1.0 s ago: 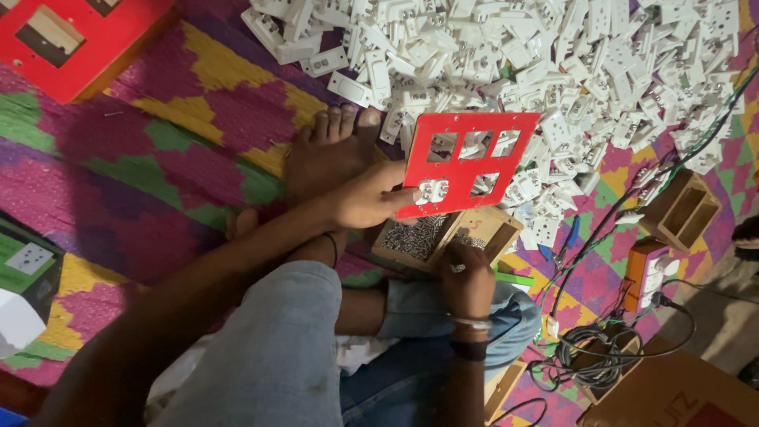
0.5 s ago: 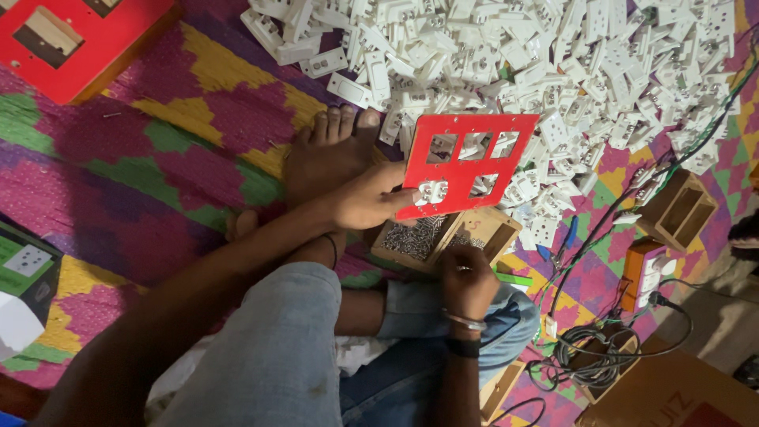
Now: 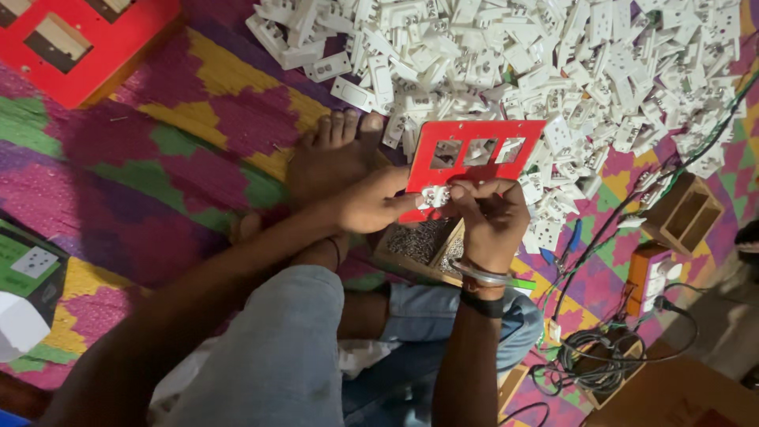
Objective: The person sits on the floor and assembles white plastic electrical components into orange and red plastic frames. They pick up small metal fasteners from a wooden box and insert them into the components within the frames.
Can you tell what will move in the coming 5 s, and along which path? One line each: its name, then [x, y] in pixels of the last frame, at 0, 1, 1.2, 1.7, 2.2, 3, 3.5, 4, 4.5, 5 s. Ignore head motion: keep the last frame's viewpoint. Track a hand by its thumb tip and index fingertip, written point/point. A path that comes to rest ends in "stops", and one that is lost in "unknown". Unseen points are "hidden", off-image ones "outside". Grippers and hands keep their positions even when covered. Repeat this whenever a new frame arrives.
right hand: [461, 191]/[481, 191] [449, 188]/[458, 190] [456, 181]/[459, 193] [457, 178]/[459, 186] [448, 188]/[455, 189] [447, 187]/[453, 189] [465, 196]/[465, 192] [460, 190]/[456, 187] stops

